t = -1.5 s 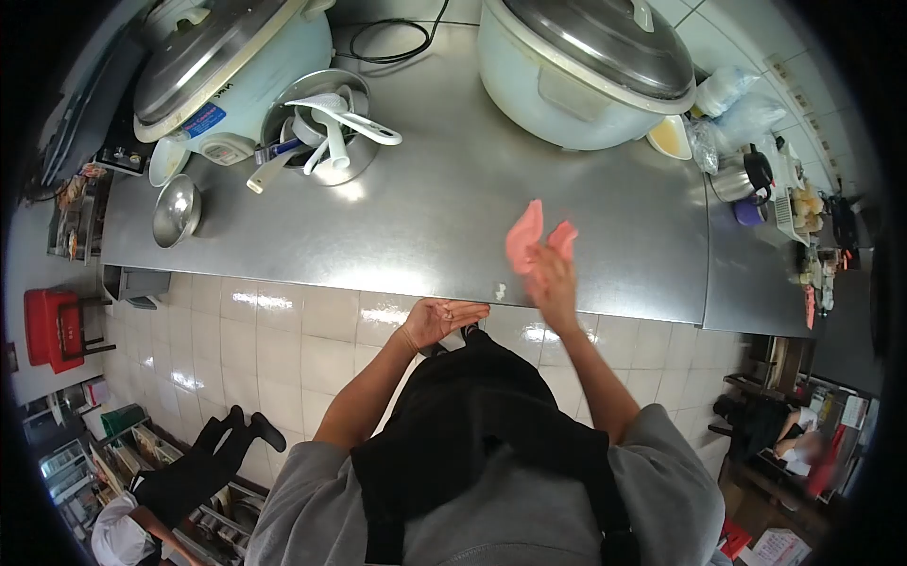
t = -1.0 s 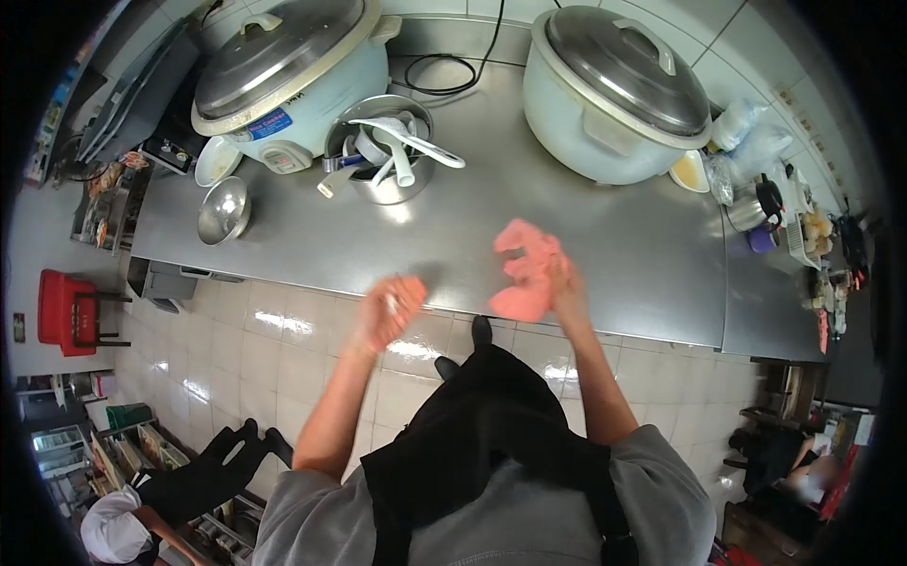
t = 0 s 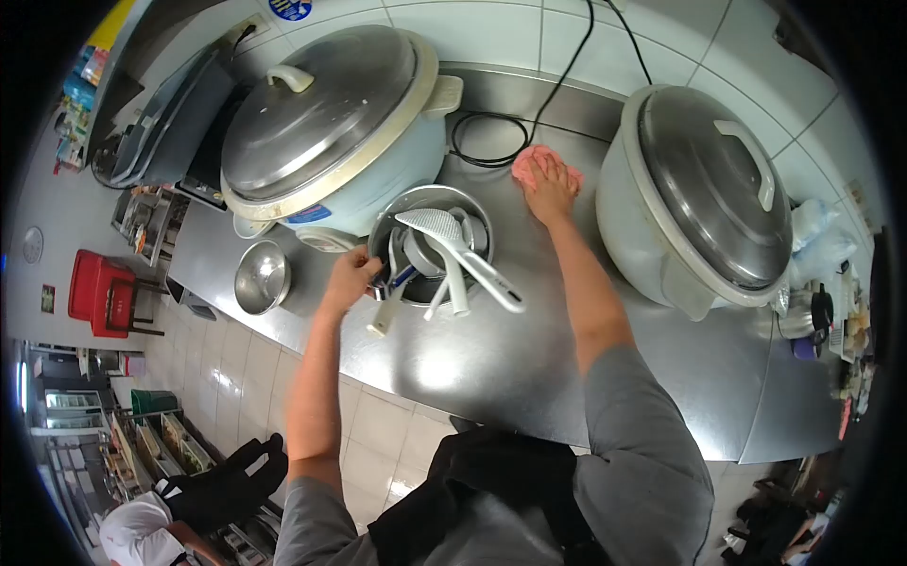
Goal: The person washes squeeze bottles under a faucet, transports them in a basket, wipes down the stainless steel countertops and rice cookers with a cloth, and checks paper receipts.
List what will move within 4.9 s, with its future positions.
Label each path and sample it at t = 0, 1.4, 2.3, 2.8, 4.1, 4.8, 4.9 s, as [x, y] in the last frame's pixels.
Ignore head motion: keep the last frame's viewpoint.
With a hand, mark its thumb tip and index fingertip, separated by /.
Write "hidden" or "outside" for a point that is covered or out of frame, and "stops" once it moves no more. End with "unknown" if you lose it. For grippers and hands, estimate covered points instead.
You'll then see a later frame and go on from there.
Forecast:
pink cleaning cloth: [543, 170] [269, 120] [291, 92] [268, 144] [202, 161] [497, 204] [442, 258]
steel pot of utensils: [431, 249] [343, 319] [343, 319] [343, 319] [343, 319] [320, 315] [312, 312]
left hand: [379, 258]/[378, 266] [224, 207]/[210, 183] [230, 303]/[230, 290] [262, 336]/[265, 326] [296, 331]/[299, 317] [287, 328]/[280, 328] [278, 327]/[272, 327]
right hand: [529, 184]/[532, 162] [240, 105]/[255, 91] [261, 78]/[274, 63] [259, 144]/[249, 130] [213, 163]/[207, 169] [484, 223]/[487, 200] [435, 278]/[431, 255]

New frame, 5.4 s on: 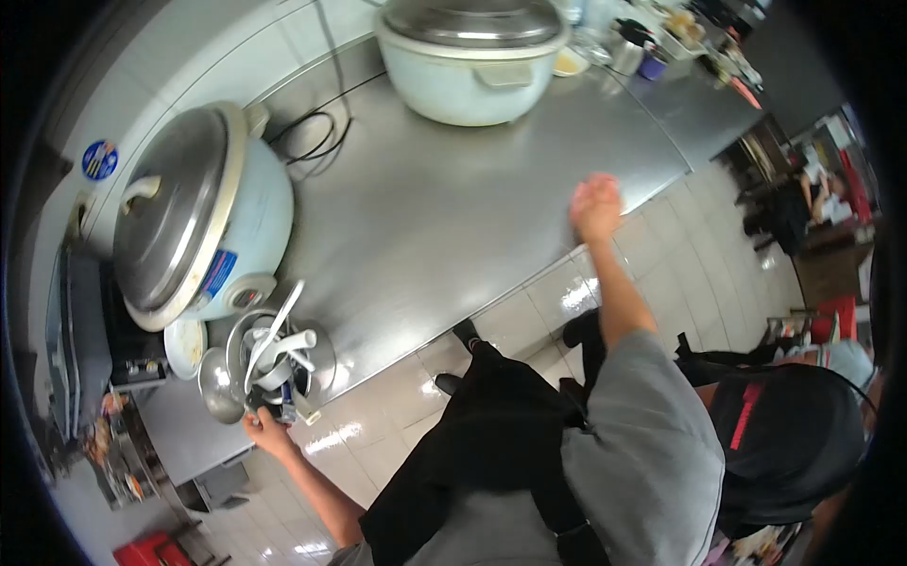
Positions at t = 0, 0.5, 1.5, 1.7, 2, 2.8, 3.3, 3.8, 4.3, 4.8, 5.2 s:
pink cleaning cloth: [594, 194] [417, 165] [466, 176] [403, 265] [348, 356] [328, 369] [290, 404] [232, 428] [297, 263] [262, 378] [272, 170]
steel pot of utensils: [278, 362] [277, 364] [278, 363] [282, 369] [275, 365] [270, 370] [247, 382] [198, 402] [190, 407] stops
small steel bowl: [218, 385] [218, 385] [218, 385] [218, 385] [220, 390] [178, 335] [181, 383] [168, 444] stops
white shallow bowl: [186, 347] [186, 347] [186, 347] [186, 347] [186, 347] [186, 347] [192, 403] [181, 453] [174, 449] stops
left hand: [259, 406]/[257, 412] [255, 410]/[256, 416] [271, 413]/[261, 413] [255, 422]/[263, 420] [230, 417]/[244, 413] [187, 369]/[198, 376] [202, 419]/[209, 414] [190, 463]/[192, 458] [218, 464]/[224, 460] [234, 412]/[241, 409] [163, 337]/[171, 320]
right hand: [572, 193]/[581, 182] [420, 175]/[415, 164] [459, 202]/[449, 179] [412, 275]/[394, 260] [325, 347]/[321, 335] [298, 365]/[299, 347] [263, 382]/[266, 369] [208, 410]/[217, 400] [286, 255]/[294, 255] [269, 380]/[264, 366] [270, 139]/[264, 130]

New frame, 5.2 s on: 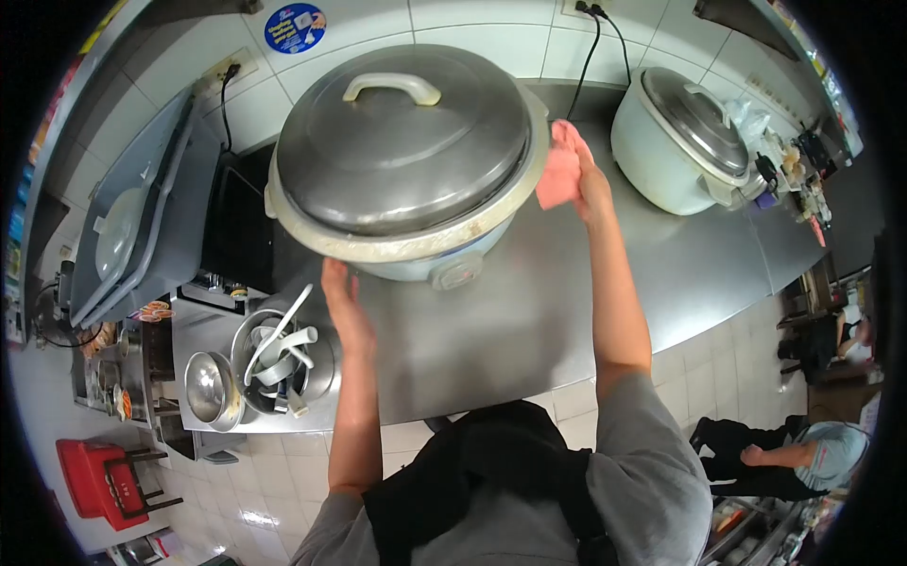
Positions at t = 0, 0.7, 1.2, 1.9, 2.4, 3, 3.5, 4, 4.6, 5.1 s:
pink cleaning cloth: [560, 170] [586, 185] [647, 193] [621, 271] [654, 301] [477, 269] [451, 167] [299, 197] [328, 286] [494, 433]
large rice cooker with blue label: [408, 163] [422, 187] [506, 179] [513, 173] [571, 170] stops
left hand: [327, 272]/[333, 256] [321, 271]/[320, 259] [382, 271]/[381, 256] [369, 208]/[372, 199] [570, 265]/[548, 254] [366, 435]/[368, 424] [288, 416]/[302, 409] [293, 415]/[289, 410] [261, 416]/[274, 403] [263, 405]/[268, 397]
right hand: [581, 146]/[564, 130] [583, 144]/[571, 136] [645, 173]/[636, 178] [614, 264]/[613, 255] [644, 272]/[656, 259] [459, 271]/[471, 250] [433, 165]/[440, 151] [288, 206]/[276, 202] [333, 318]/[322, 320] [501, 439]/[481, 432]

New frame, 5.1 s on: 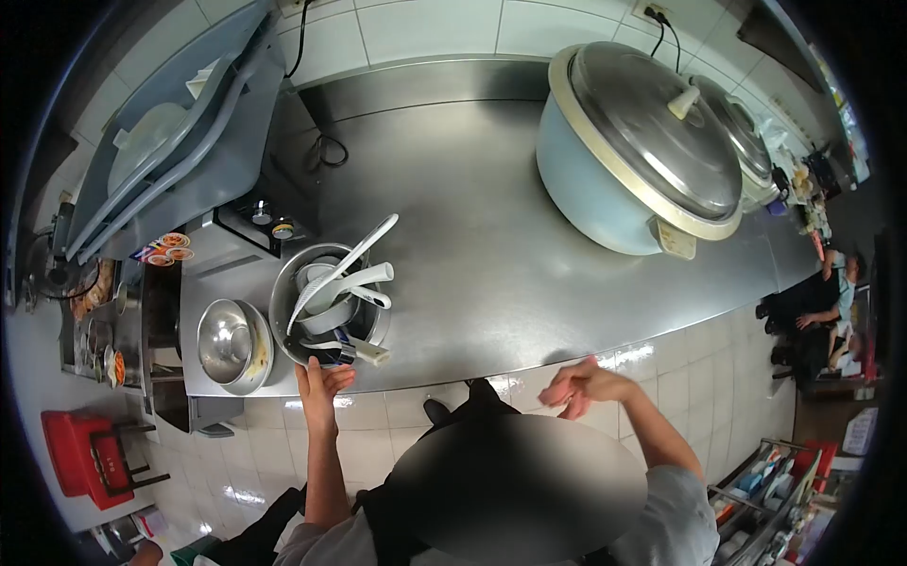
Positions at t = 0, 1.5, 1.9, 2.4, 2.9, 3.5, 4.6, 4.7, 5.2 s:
pink cleaning cloth: [570, 386] [591, 271] [444, 238] [322, 352] [425, 353] [693, 293] [692, 260] [681, 265] [608, 264]
steel pot of utensils: [329, 306] [326, 317] [322, 396] [299, 464] [323, 402] [344, 329] stops
large rice cooker with blue label: [641, 151] [641, 151] [641, 151] [641, 151] [641, 151] [641, 151] [598, 160] [584, 161] [529, 143]
left hand: [311, 357]/[312, 349] [334, 368]/[349, 356] [333, 447]/[341, 432] [323, 513]/[326, 496] [326, 458]/[338, 440] [360, 383]/[373, 372] [568, 219]/[563, 216] [525, 213]/[521, 209] [515, 263]/[472, 236]
right hand: [577, 393]/[556, 386] [571, 276]/[584, 253] [424, 254]/[430, 221] [324, 367]/[312, 358] [455, 351]/[446, 329] [685, 288]/[697, 278] [689, 259]/[696, 243] [679, 259]/[687, 236] [595, 267]/[627, 239]

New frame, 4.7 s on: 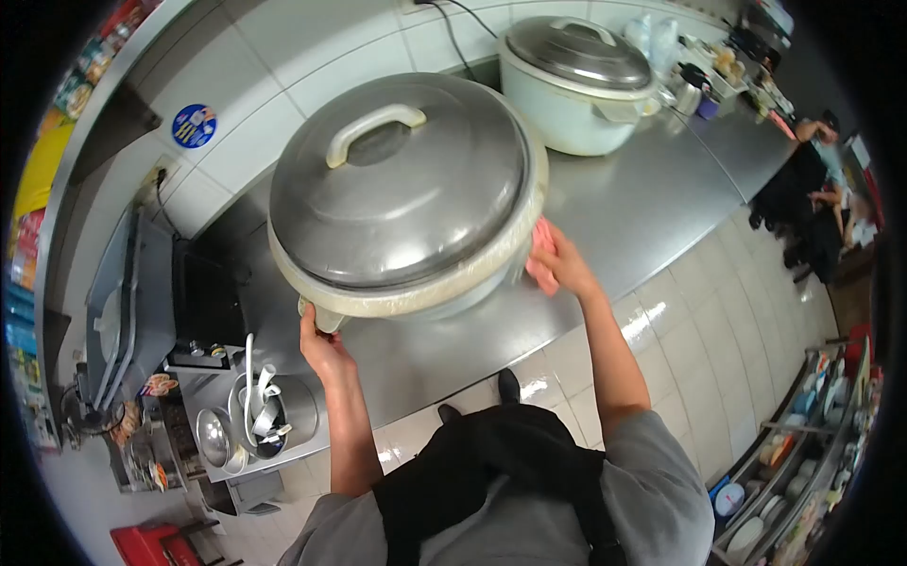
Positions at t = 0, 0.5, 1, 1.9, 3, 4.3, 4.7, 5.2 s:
pink cleaning cloth: [543, 255] [432, 301] [431, 285] [646, 191] [588, 200] [334, 395] [476, 360] [496, 289]
steel pot of utensils: [271, 413] [271, 413] [271, 413] [271, 413] [271, 413] [264, 412] [288, 415] [413, 347]
large rice cooker with blue label: [407, 198] [336, 219] [310, 209] stops
smaller pale rice cooker: [578, 85] [578, 85] [578, 85] [592, 71] [523, 107] [499, 101] stops
left hand: [305, 307]/[315, 298] [321, 345]/[295, 332] [312, 316]/[276, 315] [620, 112]/[623, 126] [441, 136]/[449, 153] [250, 446]/[250, 441] [280, 452]/[272, 441] [385, 396]/[377, 383]
right hand: [534, 251]/[542, 218] [418, 309]/[446, 265] [418, 296]/[424, 258] [637, 191]/[646, 175] [577, 202]/[593, 172] [333, 419]/[316, 406] [475, 376]/[460, 359] [482, 300]/[475, 281]

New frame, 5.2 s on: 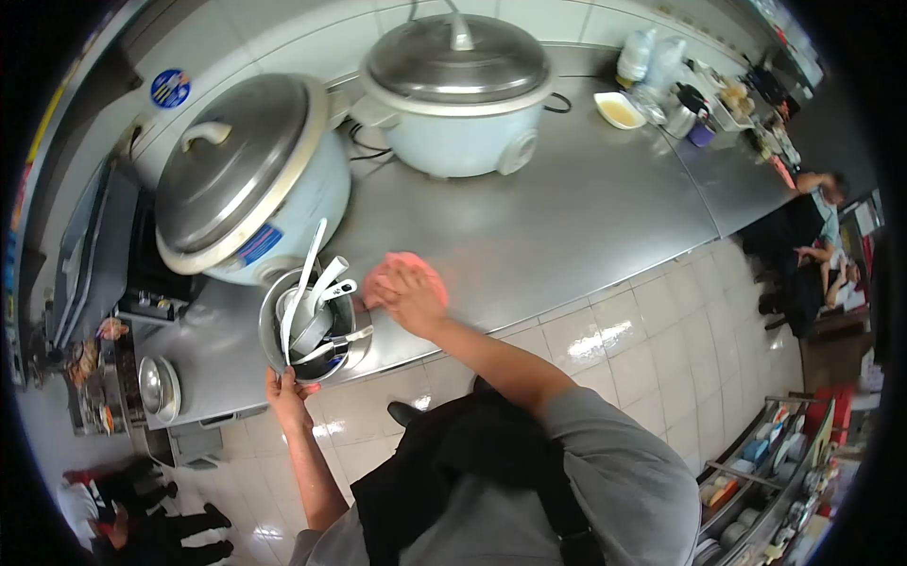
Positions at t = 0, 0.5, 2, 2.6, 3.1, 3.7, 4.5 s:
pink cleaning cloth: [407, 282] [638, 229] [755, 200] [766, 166] [755, 192] [764, 176] [756, 169]
steel pot of utensils: [315, 325] [398, 222] [463, 190] [463, 190] [463, 190] [463, 190] hidden
left hand: [287, 368]/[284, 355] [359, 260]/[346, 253] [738, 196]/[737, 203] [753, 198]/[751, 202] [770, 209]/[768, 210] [768, 187]/[763, 175] [757, 175]/[754, 160]
right hand: [391, 290]/[387, 270] [622, 222]/[632, 210] [752, 198]/[755, 193] [762, 169]/[762, 158] [755, 196]/[753, 187] [775, 162]/[768, 159] [808, 104]/[804, 99]

